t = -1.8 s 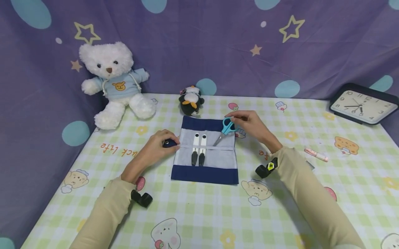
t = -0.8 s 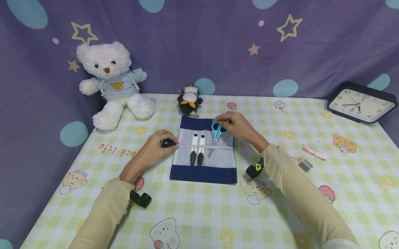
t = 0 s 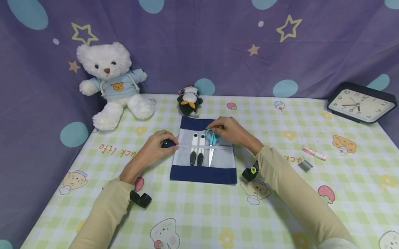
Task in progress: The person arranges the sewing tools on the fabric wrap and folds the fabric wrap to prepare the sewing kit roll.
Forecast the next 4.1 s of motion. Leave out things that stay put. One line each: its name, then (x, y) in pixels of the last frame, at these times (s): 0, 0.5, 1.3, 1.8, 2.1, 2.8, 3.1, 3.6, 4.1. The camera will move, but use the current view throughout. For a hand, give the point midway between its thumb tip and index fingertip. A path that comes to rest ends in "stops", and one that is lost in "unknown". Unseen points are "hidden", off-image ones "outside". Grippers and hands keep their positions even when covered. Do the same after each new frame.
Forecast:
small clear needle case: (305, 165) (305, 165) (305, 165) (305, 165) (305, 165) (305, 165) (306, 165) (302, 166) (297, 158)
left hand: (174, 146) (174, 146) (174, 146) (174, 146) (174, 146) (193, 145) (200, 145) (208, 147) (213, 148)
right hand: (205, 129) (204, 132) (207, 131) (224, 127) (243, 127) (302, 152) (306, 164) (302, 167) (295, 159)

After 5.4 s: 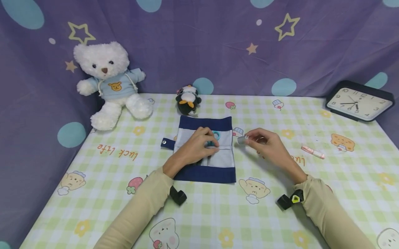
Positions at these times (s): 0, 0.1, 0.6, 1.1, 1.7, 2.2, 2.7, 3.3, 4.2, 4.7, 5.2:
small clear needle case: (243, 140) (240, 139) (230, 137) (227, 139) (225, 141) (224, 141) (224, 141) (224, 142) (224, 144) (224, 146) (224, 147)
right hand: (241, 139) (238, 138) (228, 136) (223, 137) (220, 139) (219, 140) (219, 140) (220, 139) (220, 141) stops

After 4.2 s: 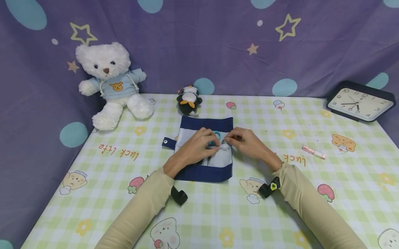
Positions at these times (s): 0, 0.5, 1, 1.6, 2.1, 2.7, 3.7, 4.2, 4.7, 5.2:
left hand: (215, 148) (215, 148) (215, 148) (215, 149) (215, 148) (197, 142) (171, 143) stops
right hand: (221, 141) (221, 142) (220, 142) (220, 143) (222, 140) (253, 134) (315, 146) (321, 154) stops

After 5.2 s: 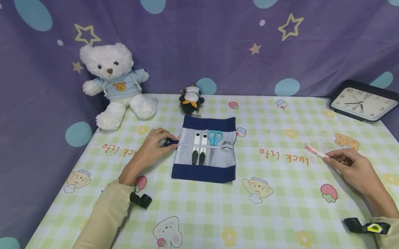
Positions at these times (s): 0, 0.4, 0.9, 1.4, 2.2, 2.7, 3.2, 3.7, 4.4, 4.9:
pink and white seam ripper: (317, 152) (316, 152) (316, 150) (305, 144) (250, 126) (216, 125) (196, 129) (189, 135) (188, 136) (186, 138)
right hand: (323, 156) (323, 154) (323, 151) (311, 142) (255, 123) (217, 120) (195, 123) (187, 129) (183, 129) (182, 129)

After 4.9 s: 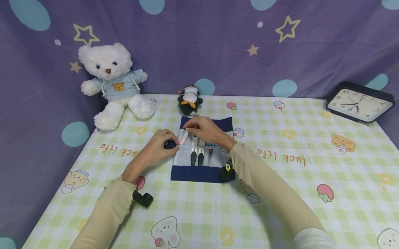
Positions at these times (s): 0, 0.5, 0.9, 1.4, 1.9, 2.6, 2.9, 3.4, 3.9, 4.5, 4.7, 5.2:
right hand: (181, 129) (181, 130) (180, 130) (179, 132) (179, 133) (179, 134) (178, 135) (177, 137) (177, 137) (176, 137) (177, 135) (193, 122)

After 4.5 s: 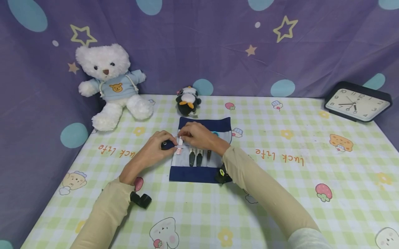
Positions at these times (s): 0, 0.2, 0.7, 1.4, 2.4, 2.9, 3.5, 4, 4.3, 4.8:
navy and gray fabric wrap: (203, 150) (203, 150) (203, 150) (203, 150) (203, 150) (208, 150) (216, 150) (219, 149) stops
blue-handled scissors: (209, 152) (209, 152) (209, 152) (209, 152) (210, 147) (216, 149) (224, 154) stops
small clear needle case: hidden hidden (223, 147) (223, 147) (223, 147) (228, 154) (228, 164) (224, 166) (223, 166) (221, 165)
pink and white seam ripper: (180, 145) (180, 145) (180, 145) (180, 145) (181, 144) (188, 138) (204, 132) (215, 129) (218, 128) (221, 128)
left hand: (172, 147) (172, 147) (170, 145) (163, 166) (166, 178) (166, 165) (172, 143) (179, 130) (183, 126) (185, 123)
right hand: (175, 137) (175, 136) (192, 123) (226, 115) (226, 119) (239, 127) (252, 150) (254, 168) (253, 173) (250, 176)

